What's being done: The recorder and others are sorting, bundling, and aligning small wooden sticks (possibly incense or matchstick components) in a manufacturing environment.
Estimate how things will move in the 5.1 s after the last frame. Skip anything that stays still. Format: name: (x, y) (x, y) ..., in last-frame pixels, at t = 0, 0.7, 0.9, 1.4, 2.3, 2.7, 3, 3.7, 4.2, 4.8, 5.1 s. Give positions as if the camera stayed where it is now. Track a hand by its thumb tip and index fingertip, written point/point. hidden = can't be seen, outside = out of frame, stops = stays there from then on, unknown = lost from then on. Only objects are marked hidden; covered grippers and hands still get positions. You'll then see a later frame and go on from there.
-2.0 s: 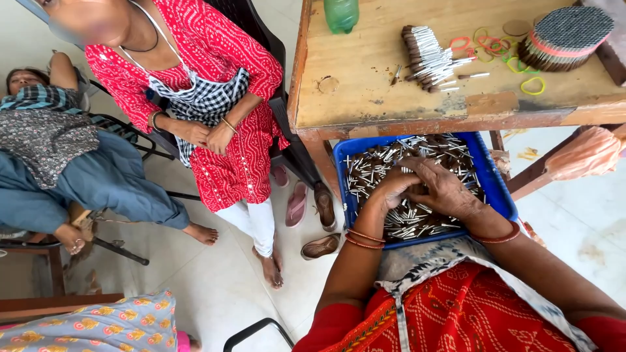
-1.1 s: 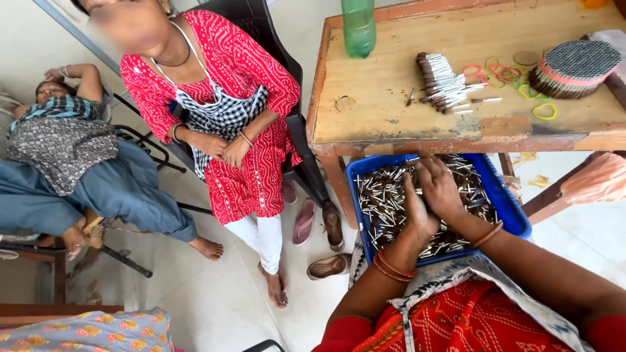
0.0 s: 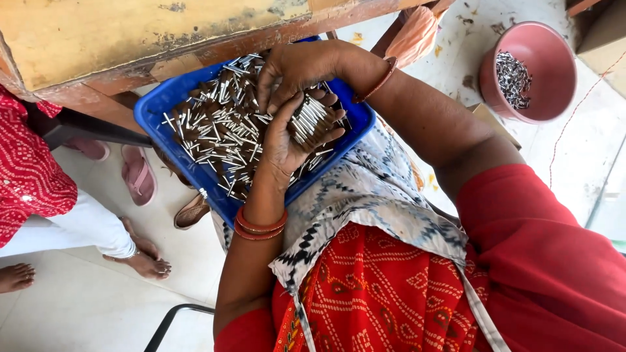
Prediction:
bunch of small white sticks with brown tips: (310, 118) (289, 114) (280, 109) (224, 107) hidden hidden hidden hidden hidden hidden (299, 85)
left hand: (297, 94)/(319, 94) (255, 86)/(299, 79) (246, 89)/(278, 80) (186, 106)/(200, 81) (237, 102)/(245, 85) (227, 95)/(241, 58) (240, 94)/(253, 60) (238, 96)/(245, 65) (246, 91)/(263, 65) (245, 101)/(257, 74) (234, 96)/(245, 67)
right hand: (273, 112)/(264, 108) (287, 90)/(276, 85) (285, 54)/(279, 47) (291, 71)/(283, 69) (238, 107)/(228, 80) (244, 110)/(227, 88) (256, 112)/(244, 94) (255, 117)/(238, 92) (249, 87)/(236, 66) (253, 91)/(237, 69) (243, 97)/(229, 72)

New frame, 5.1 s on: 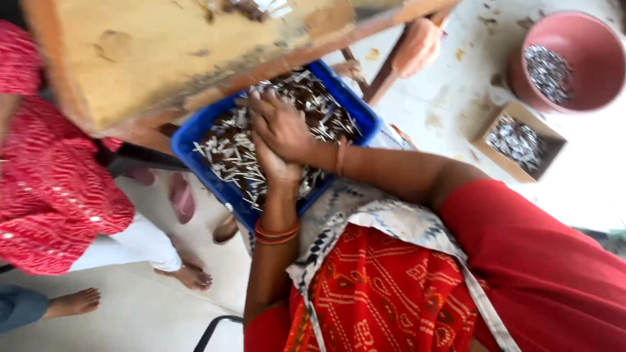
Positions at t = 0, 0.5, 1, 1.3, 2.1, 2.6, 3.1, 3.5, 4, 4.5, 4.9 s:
left hand: (250, 125)/(260, 100) (248, 134)/(254, 107) (255, 133)/(263, 106) (255, 127)/(264, 100) (245, 135)/(257, 108) (242, 129)/(244, 103) (254, 127)/(268, 102) (249, 130)/(262, 101) (256, 136)/(263, 109) (254, 136)/(264, 108) (246, 137)/(249, 110)
right hand: (257, 125)/(245, 106) (262, 133)/(254, 110) (258, 124)/(248, 103) (257, 135)/(250, 109) (251, 126)/(240, 105) (250, 124)/(242, 101) (255, 125)/(242, 104) (260, 137)/(249, 110) (266, 115)/(258, 89) (263, 140)/(255, 117) (260, 143)/(251, 115)

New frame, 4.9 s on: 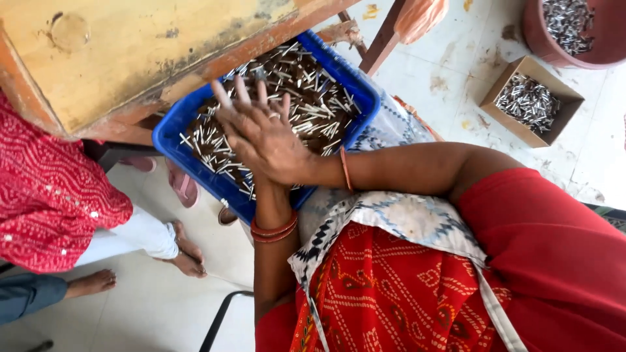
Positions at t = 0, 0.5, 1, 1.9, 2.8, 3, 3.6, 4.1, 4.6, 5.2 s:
left hand: (220, 120)/(221, 87) (235, 106)/(258, 79) (221, 115)/(223, 79) (235, 102)/(255, 75) (236, 103)/(239, 71) (229, 107)/(232, 72) (233, 105)/(247, 75) (222, 132)/(224, 91) (239, 106)/(262, 79) (203, 113)/(253, 87)
right hand: (235, 127)/(221, 95) (233, 96)/(215, 72) (230, 126)/(216, 95) (235, 101)/(226, 76) (233, 91)/(220, 73) (232, 110)/(219, 90) (234, 97)/(234, 81) (229, 114)/(226, 85) (226, 106)/(220, 84) (269, 44)/(238, 74)

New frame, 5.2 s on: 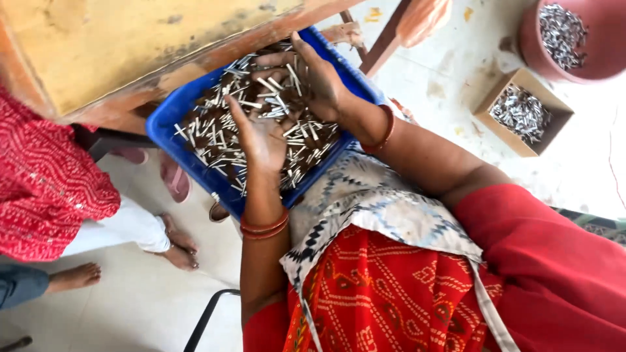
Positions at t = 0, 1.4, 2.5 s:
bunch of small white sticks with brown tips: (277, 97) (301, 87) (294, 100)
left hand: (224, 99)/(274, 77) (298, 105)/(291, 92) (288, 103)/(287, 92)
right hand: (295, 33)/(261, 62) (304, 96)/(287, 61) (300, 101)/(307, 90)

